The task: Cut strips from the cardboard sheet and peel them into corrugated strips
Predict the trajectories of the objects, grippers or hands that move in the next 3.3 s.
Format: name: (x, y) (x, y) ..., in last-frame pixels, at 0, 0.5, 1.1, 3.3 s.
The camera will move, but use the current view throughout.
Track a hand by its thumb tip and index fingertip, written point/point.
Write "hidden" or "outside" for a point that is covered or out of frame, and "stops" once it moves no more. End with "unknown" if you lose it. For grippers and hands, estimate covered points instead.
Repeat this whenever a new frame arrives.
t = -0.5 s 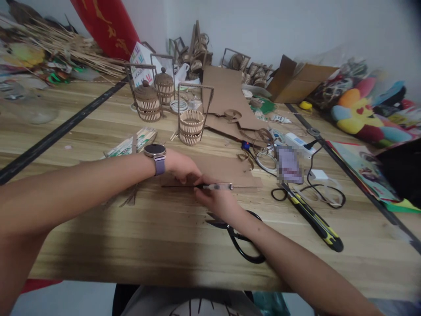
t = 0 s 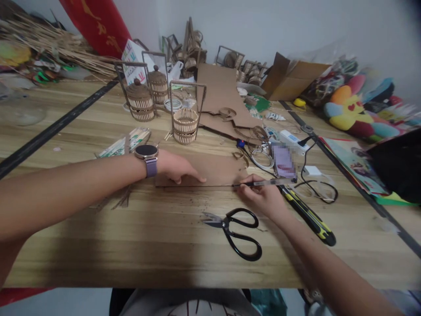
clear pen with black grip: (257, 183) (235, 186) (216, 188) (218, 188)
right hand: (240, 186)/(240, 188) (222, 187)/(220, 187) (197, 189)/(194, 187) (197, 190)/(194, 188)

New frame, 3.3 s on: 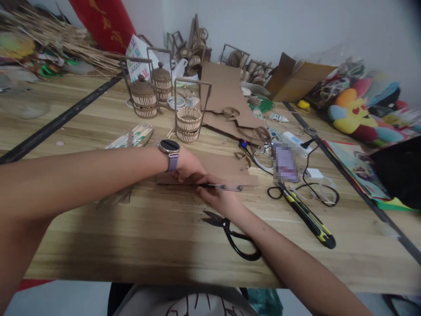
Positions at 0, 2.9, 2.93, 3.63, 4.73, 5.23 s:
clear pen with black grip: (220, 187) (226, 150) stops
yellow and black utility knife: (309, 218) (303, 207) (304, 201) (293, 188) (286, 188) (283, 187)
long straight-edged cardboard strip: (216, 176) (215, 160) stops
left hand: (181, 179)/(209, 183) (194, 232)/(198, 227) (194, 232)/(198, 227) (192, 195)/(194, 192) (190, 196)/(194, 194) (188, 189)/(192, 191)
right hand: (199, 188)/(196, 187) (284, 195)/(291, 193) (284, 191)/(292, 190) (300, 170)/(303, 168) (289, 179)/(286, 170) (284, 181)/(282, 170)

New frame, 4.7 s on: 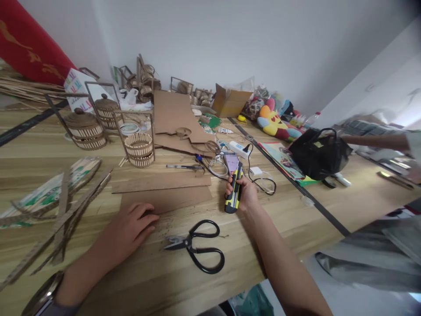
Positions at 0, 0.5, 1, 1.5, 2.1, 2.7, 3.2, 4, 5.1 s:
yellow and black utility knife: (234, 190) (232, 189) (225, 190) (187, 196) (180, 200) (175, 202) (176, 203) (182, 202) (176, 205)
left hand: (152, 224)/(158, 221) (148, 217)/(155, 218) (152, 218)/(150, 221) (134, 211)/(141, 214) (168, 187)/(168, 175) (170, 188)/(170, 176) (170, 189)/(170, 176) (170, 189)/(170, 176) (166, 192)/(166, 178)
right hand: (236, 181)/(234, 174) (233, 184)/(231, 175) (223, 171)/(219, 173) (186, 201)/(185, 198) (180, 202)/(178, 197) (186, 199)/(179, 200) (187, 198)/(183, 202) (191, 198)/(187, 201) (188, 199)/(184, 205)

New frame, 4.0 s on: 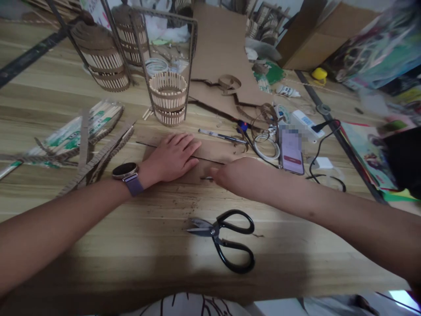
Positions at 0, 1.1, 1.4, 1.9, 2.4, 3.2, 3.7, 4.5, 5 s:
yellow and black utility knife: (210, 178) (203, 181) (206, 181) (209, 182) (213, 181) (228, 183) (234, 184) (244, 184) (248, 185)
right hand: (222, 178)/(215, 177) (218, 179)/(212, 182) (222, 178)/(215, 181) (222, 179)/(216, 181) (224, 182)/(218, 180) (239, 182)/(227, 179) (250, 181)/(235, 179) (259, 180)/(244, 176) (264, 183)/(248, 182)

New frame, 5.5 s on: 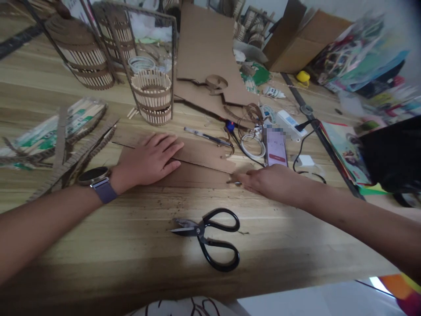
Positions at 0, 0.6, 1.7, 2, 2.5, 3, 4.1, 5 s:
yellow and black utility knife: (237, 183) (239, 183) (247, 183) (194, 178) (181, 178) (184, 178) (180, 178) (202, 181)
left hand: (179, 162)/(182, 146) (179, 163)/(181, 145) (180, 162)/(183, 145) (178, 156)/(183, 144) (177, 150)/(181, 145) (177, 151)/(182, 146) (179, 155)/(182, 144) (178, 156)/(181, 145)

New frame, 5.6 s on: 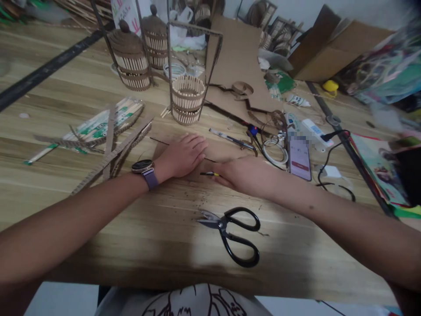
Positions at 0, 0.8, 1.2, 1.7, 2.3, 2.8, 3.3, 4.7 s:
yellow and black utility knife: (214, 175) (208, 176) (217, 178) (246, 184) (290, 193) (208, 173) (190, 172) (228, 180)
left hand: (204, 154)/(207, 145) (204, 155)/(207, 145) (204, 155)/(207, 145) (204, 155)/(206, 145) (203, 155)/(206, 144) (192, 141)/(197, 139) (192, 148)/(197, 142) (195, 151)/(198, 142)
right hand: (217, 178)/(211, 170) (214, 176)/(215, 176) (224, 179)/(223, 178) (254, 183)/(245, 180) (287, 191)/(286, 192) (208, 178)/(209, 172) (191, 173)/(196, 173) (235, 177)/(225, 174)

